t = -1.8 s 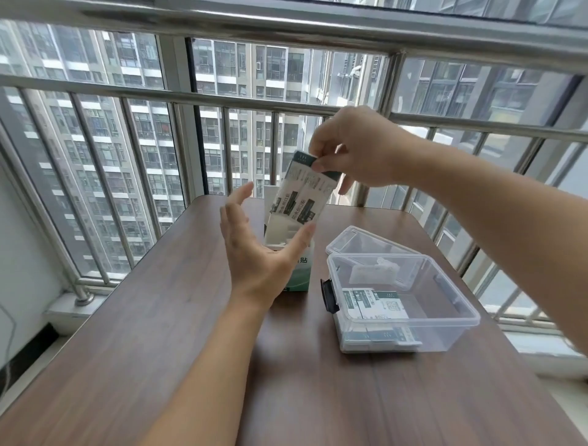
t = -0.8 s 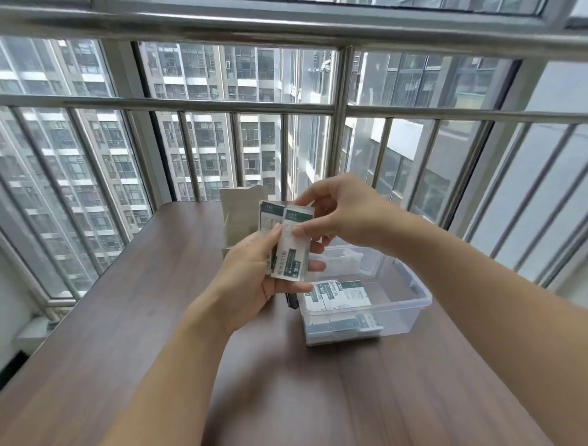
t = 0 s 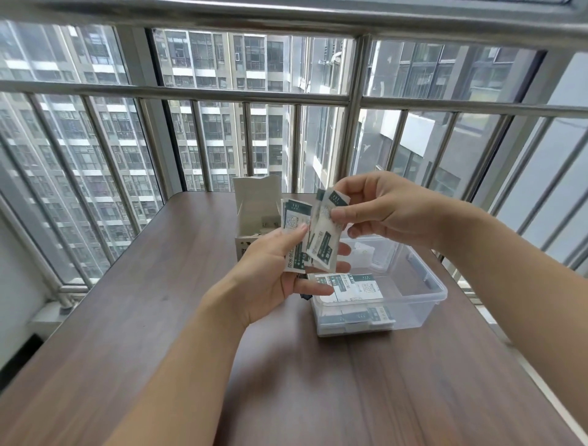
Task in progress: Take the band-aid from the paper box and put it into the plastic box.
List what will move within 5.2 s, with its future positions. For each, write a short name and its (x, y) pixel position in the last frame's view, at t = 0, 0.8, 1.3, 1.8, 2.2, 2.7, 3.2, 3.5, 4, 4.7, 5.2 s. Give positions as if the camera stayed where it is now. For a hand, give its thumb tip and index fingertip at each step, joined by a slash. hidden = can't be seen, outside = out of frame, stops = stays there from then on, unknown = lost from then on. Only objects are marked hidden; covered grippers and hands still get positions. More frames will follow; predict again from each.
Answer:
stack of green-printed band-aids: (314, 233) (293, 222) (312, 235) (309, 233) (308, 231) (311, 235) (405, 274) (395, 279) (398, 291) stops
left hand: (307, 222)/(336, 233) (312, 223)/(307, 218) (330, 249)/(320, 222) (322, 241)/(311, 220) (319, 242)/(312, 220) (323, 247)/(314, 223) (335, 247)/(329, 245) (348, 268)/(337, 272) (347, 269)/(339, 268) (347, 269)/(340, 264) (270, 215)/(256, 200)
right hand: (335, 217)/(326, 213) (275, 221)/(280, 208) (310, 235)/(303, 232) (296, 212)/(304, 224) (314, 216)/(302, 220) (316, 229)/(304, 230) (396, 261)/(389, 267) (389, 276)/(371, 268) (388, 285)/(379, 268) (402, 293)/(366, 266) (348, 244)/(334, 236)

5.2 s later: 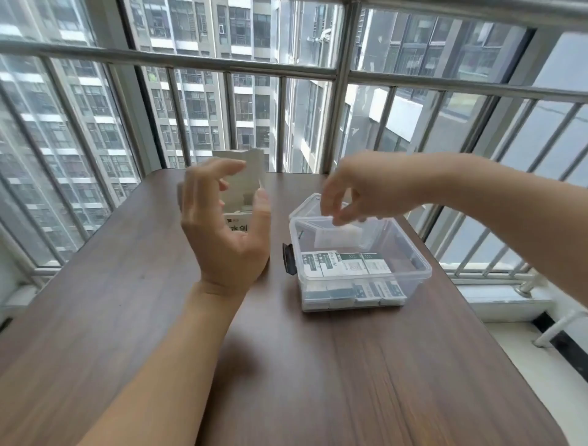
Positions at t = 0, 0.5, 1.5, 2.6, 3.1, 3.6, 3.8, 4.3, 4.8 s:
green and white paper box: (240, 219) (251, 228) (252, 228) (254, 204) stops
white wrapped band-aid: hidden hidden hidden (265, 190) (285, 198) (341, 204) (374, 220) (366, 262) (362, 265)
left hand: (255, 191)/(240, 174) (228, 203)/(231, 185) (249, 211)/(237, 194) (235, 166)/(269, 173) (278, 184)/(315, 192) (283, 177)/(325, 202) (295, 187)/(321, 210) (299, 190)/(317, 215) (300, 193)/(319, 215)
right hand: (336, 223)/(322, 215) (253, 197)/(254, 206) (252, 207)/(237, 223) (289, 175)/(277, 171) (296, 173)/(277, 156) (365, 187)/(350, 182) (380, 204)/(364, 203) (367, 246)/(349, 248) (362, 262)/(345, 249)

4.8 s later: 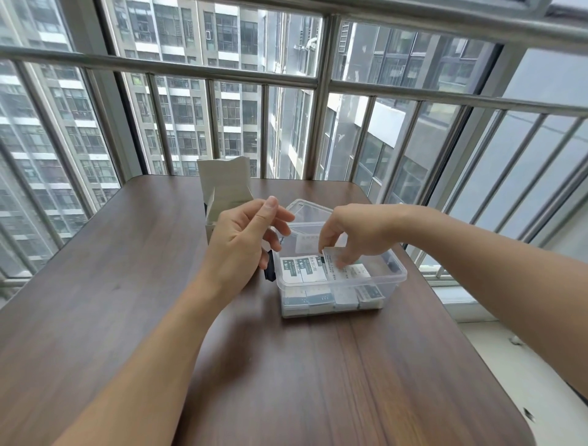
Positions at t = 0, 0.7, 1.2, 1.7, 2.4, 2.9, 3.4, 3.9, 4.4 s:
green and white paper box: (223, 208) (223, 208) (209, 230) (221, 233) (227, 233) stops
left hand: (273, 199)/(292, 220) (232, 218)/(196, 171) (265, 248)/(206, 188) (265, 248)/(217, 193) (262, 252)/(221, 197) (263, 251)/(220, 196) (263, 250)/(222, 197) (262, 248)/(218, 195) (262, 246)/(213, 189)
right hand: (338, 265)/(321, 253) (232, 181)/(223, 176) (229, 216)/(232, 212) (229, 221)/(219, 222) (241, 205)/(229, 211) (237, 206)/(225, 215) (241, 205)/(228, 222) (243, 207)/(249, 213) (235, 170)/(247, 173)

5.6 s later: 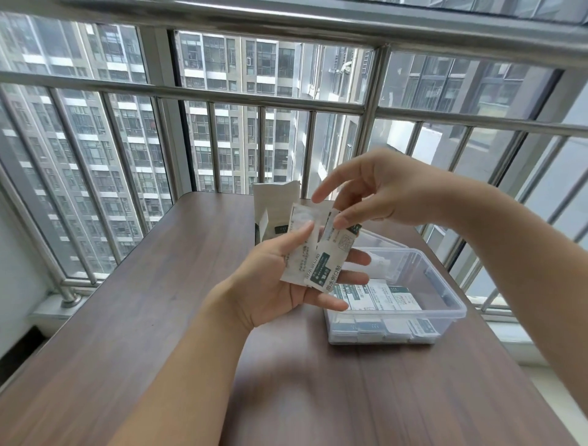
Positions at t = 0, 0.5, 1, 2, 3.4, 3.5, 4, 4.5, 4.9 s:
stack of green-printed band-aids: (318, 248) (311, 253) (316, 246) (355, 228) (407, 296) (409, 296) (409, 298) (408, 302) (409, 305)
left hand: (318, 220)/(361, 236) (347, 229)/(354, 252) (357, 266)/(346, 253) (366, 253)/(350, 241) (359, 285)/(349, 289) (359, 284)/(350, 290) (359, 281)/(352, 288) (364, 283)/(352, 295) (365, 284)/(354, 297)
right hand: (338, 221)/(320, 202) (316, 221)/(296, 200) (300, 224)/(298, 228) (358, 210)/(357, 213) (415, 310)/(403, 282) (415, 312)/(401, 281) (402, 304)/(395, 283) (402, 306)/(397, 282) (395, 300)/(395, 289)

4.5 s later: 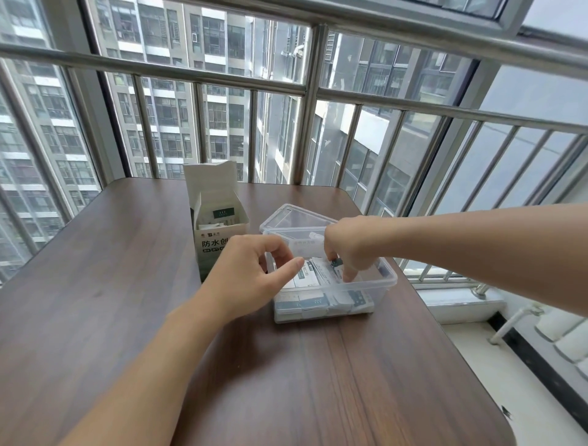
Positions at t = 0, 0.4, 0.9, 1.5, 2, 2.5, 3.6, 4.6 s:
white wrapped band-aid: (328, 275) (328, 275) (328, 275) (326, 271) (327, 270) (326, 268) (325, 268) (335, 262)
right hand: (342, 280)/(339, 259) (336, 275)/(338, 265) (351, 275)/(335, 256) (339, 285)/(318, 257) (331, 271)/(321, 252) (331, 284)/(317, 256) (329, 279)/(314, 250) (328, 238)/(331, 242)

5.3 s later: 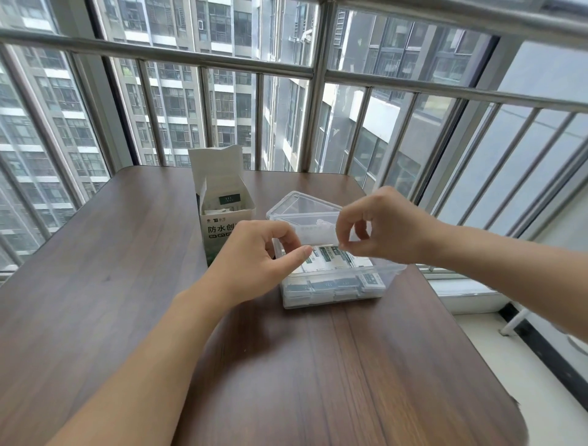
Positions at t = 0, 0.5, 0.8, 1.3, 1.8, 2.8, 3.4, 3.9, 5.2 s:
green and white paper box: (226, 218) (226, 218) (226, 218) (226, 218) (226, 218) (226, 218) (232, 226) (215, 209) (232, 222)
white wrapped band-aid: (347, 259) (341, 259) (334, 256) (336, 257) (337, 257) (335, 258) hidden hidden hidden
left hand: (308, 249)/(297, 258) (310, 248)/(299, 258) (310, 249)/(299, 259) (308, 247)/(301, 260) (307, 247)/(302, 259) (258, 191)/(257, 196) (192, 192)/(215, 191) (168, 197)/(185, 185) (193, 196)/(202, 177)
right hand: (344, 247)/(344, 247) (333, 253)/(326, 239) (334, 266)/(318, 235) (346, 268)/(324, 235) (346, 268)/(320, 233) (304, 234)/(296, 212) (216, 195)/(224, 198) (220, 193)/(203, 177) (215, 210)/(228, 213)

